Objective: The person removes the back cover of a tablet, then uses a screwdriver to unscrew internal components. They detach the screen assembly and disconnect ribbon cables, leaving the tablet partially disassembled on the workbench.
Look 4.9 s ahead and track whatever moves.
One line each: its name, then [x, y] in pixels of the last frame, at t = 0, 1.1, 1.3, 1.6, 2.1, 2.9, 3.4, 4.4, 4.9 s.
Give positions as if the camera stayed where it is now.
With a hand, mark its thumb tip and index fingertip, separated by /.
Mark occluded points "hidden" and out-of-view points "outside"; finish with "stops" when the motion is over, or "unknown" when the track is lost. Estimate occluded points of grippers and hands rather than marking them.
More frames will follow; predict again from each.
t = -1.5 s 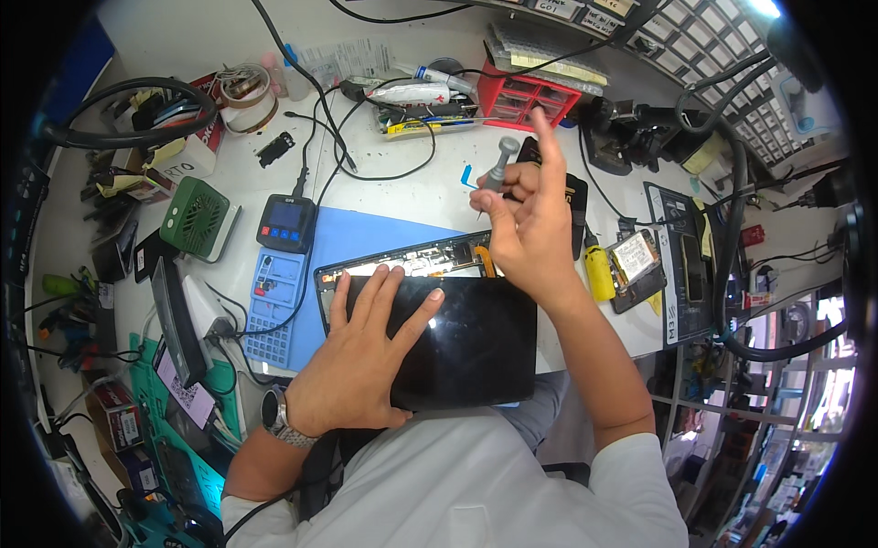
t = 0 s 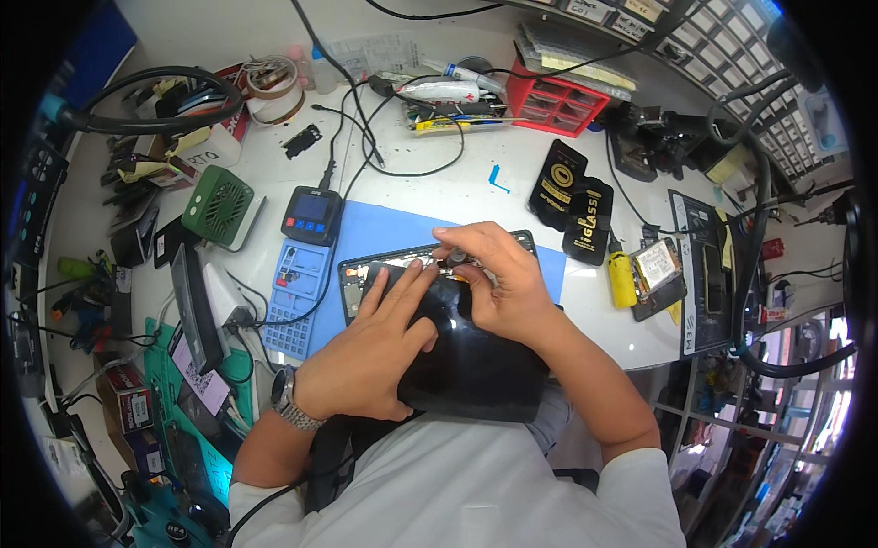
grey precision screwdriver: [454, 258] [458, 247] [458, 248] [458, 247] [472, 216] [293, 216] [498, 212] [491, 253] [490, 250]
right hand: [451, 271]/[435, 231] [456, 269]/[439, 214] [454, 268]/[441, 212] [456, 268]/[440, 212] [454, 244]/[478, 156] [314, 245]/[276, 237] [473, 232]/[495, 167] [476, 261]/[482, 219] [473, 261]/[469, 223]

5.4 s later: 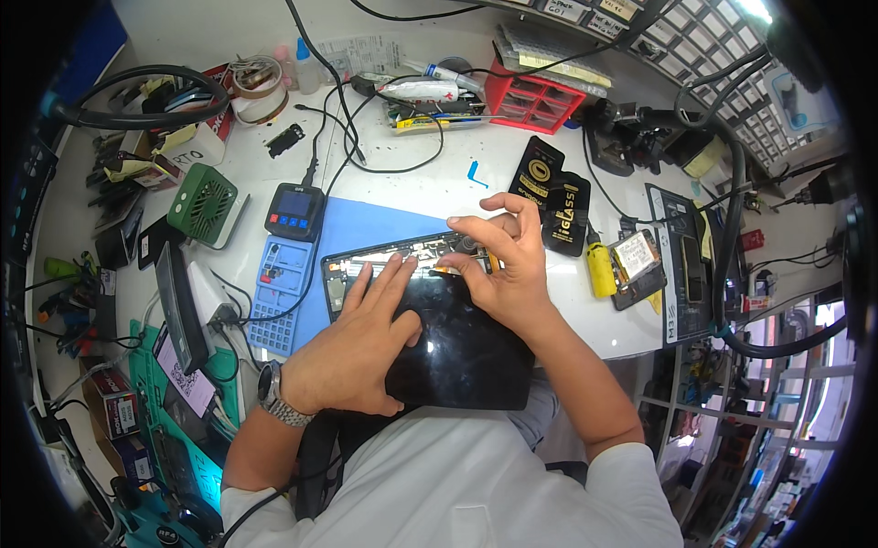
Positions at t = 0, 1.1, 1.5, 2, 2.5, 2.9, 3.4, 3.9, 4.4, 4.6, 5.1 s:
grey precision screwdriver: [466, 245] [457, 249] [466, 244] [486, 223] [278, 208] [274, 194] [432, 200] [436, 229] [442, 223] [439, 221] [432, 217]
right hand: [463, 255]/[450, 220] [460, 261]/[443, 217] [462, 255]/[452, 208] [465, 250]/[484, 178] [305, 249]/[258, 225] [294, 242]/[245, 206] [453, 241]/[441, 236] [468, 261]/[468, 251] [462, 268]/[461, 255] [458, 264]/[454, 250] [453, 262]/[453, 254]

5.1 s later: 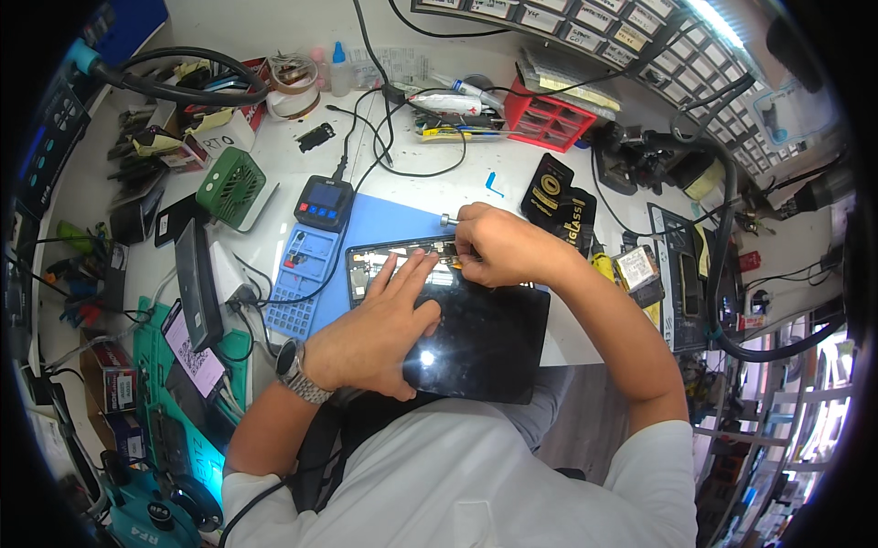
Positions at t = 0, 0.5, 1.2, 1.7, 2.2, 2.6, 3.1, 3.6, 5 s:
grey precision screwdriver: [451, 221] [299, 219] [452, 211] [445, 212] [440, 212] [471, 195] [464, 206] [483, 202] [593, 255]
tablet screen panel with orange ribbon cable: [454, 332] [449, 342] [455, 334] [457, 332] [455, 331] [456, 331] [456, 332] [457, 331] [460, 272]
right hand: [468, 263]/[468, 256] [330, 252]/[327, 246] [454, 266]/[448, 257] [454, 266]/[449, 261] [452, 266]/[449, 265] [471, 260]/[468, 254] [473, 268]/[472, 263] [483, 251]/[475, 244] [557, 287]/[561, 280]

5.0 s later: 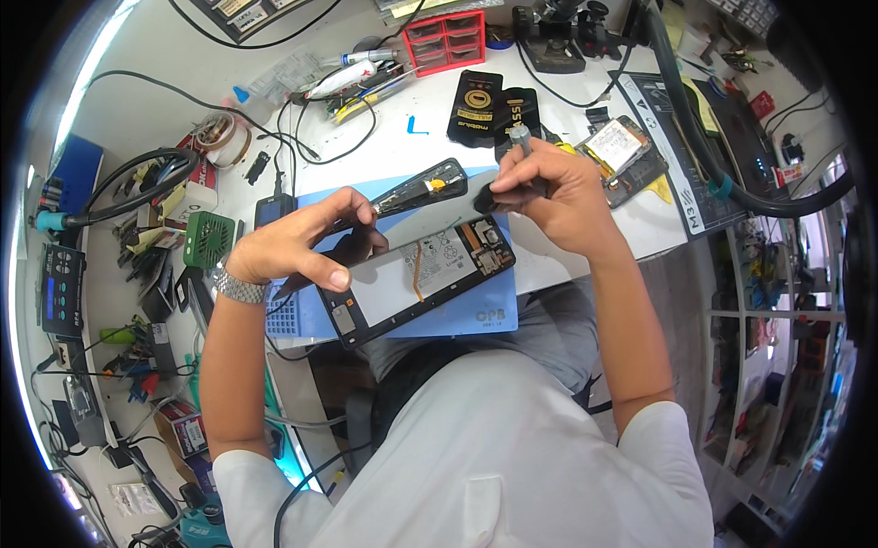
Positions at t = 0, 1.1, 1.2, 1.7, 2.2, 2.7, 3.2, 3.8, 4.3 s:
grey precision screwdriver: [524, 148] [455, 166] [450, 168] [407, 169] [395, 168] [393, 168] [391, 169] hidden hidden
tablet screen panel with orange ribbon cable: [377, 229] [359, 167] [359, 159] [336, 161] [330, 161] [327, 165] [327, 164] [325, 182] [407, 183]
left hand: [343, 292]/[369, 224] [252, 213]/[321, 192] [252, 204]/[322, 182] [244, 186]/[302, 178] [248, 178]/[315, 171] [243, 180]/[309, 165] [244, 181]/[312, 167] [215, 206]/[324, 164] [237, 209]/[351, 184]
right hand: [503, 200]/[493, 191] [453, 202]/[449, 197] [434, 209]/[430, 204] [404, 225]/[397, 205] [412, 223]/[394, 205] [409, 227]/[395, 200] [409, 226]/[393, 202] [413, 154]/[400, 176] [476, 159]/[459, 161]

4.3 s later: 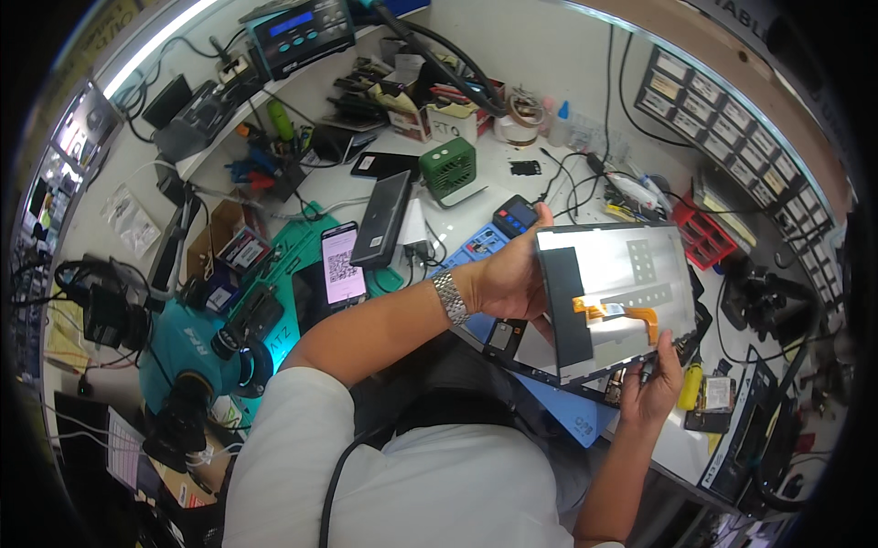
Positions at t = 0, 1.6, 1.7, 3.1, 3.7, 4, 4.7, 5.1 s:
grey precision screwdriver: hidden hidden hidden [399, 212] [667, 324] [701, 370] [667, 367] [675, 384]
tablet screen panel with orange ribbon cable: [615, 299] [309, 272] [341, 259] [355, 222] [358, 233] stops
left hand: [537, 196]/[597, 267] [343, 313]/[339, 304] [340, 313]/[331, 305] [343, 279]/[338, 263] [316, 292]/[323, 276] [238, 412]/[290, 377] [359, 454]/[366, 425] [376, 430]/[359, 420]
right hand: [669, 332]/[657, 321] [332, 279]/[348, 299] [348, 250]/[357, 279] [367, 258]/[375, 244] [641, 336]/[645, 306] [699, 364]/[730, 340] [649, 369]/[661, 351] [657, 381]/[667, 363]

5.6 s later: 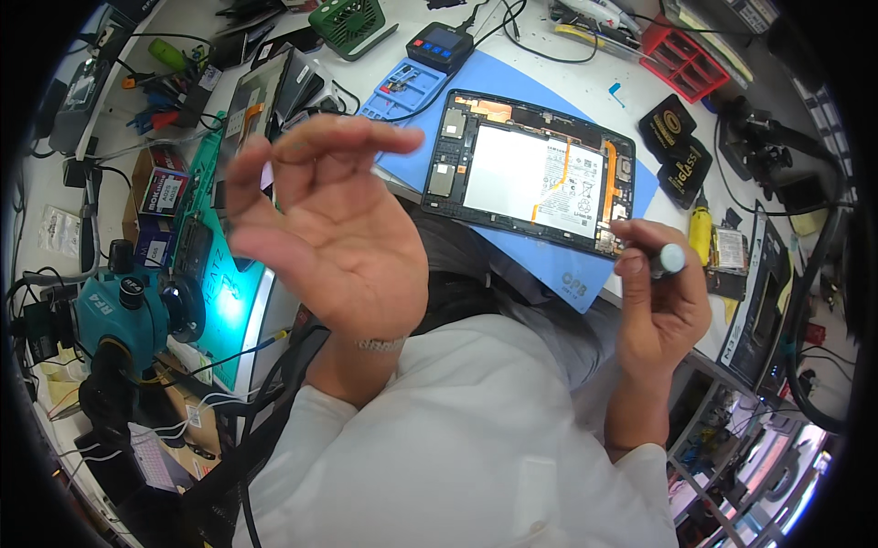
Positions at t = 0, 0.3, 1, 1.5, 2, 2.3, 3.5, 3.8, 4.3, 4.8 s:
grey precision screwdriver: [664, 262] [585, 344] [614, 337] [696, 294] [661, 241] [673, 251] [648, 182] [648, 183] [643, 182] [637, 183]
right hand: [622, 256]/[629, 229] [558, 325]/[547, 304] [598, 331]/[615, 309] [691, 283]/[676, 256] [650, 228]/[647, 221] [651, 238]/[672, 226] [625, 188]/[652, 154] [623, 183]/[657, 156] [617, 184]/[651, 153] [615, 190]/[652, 152]

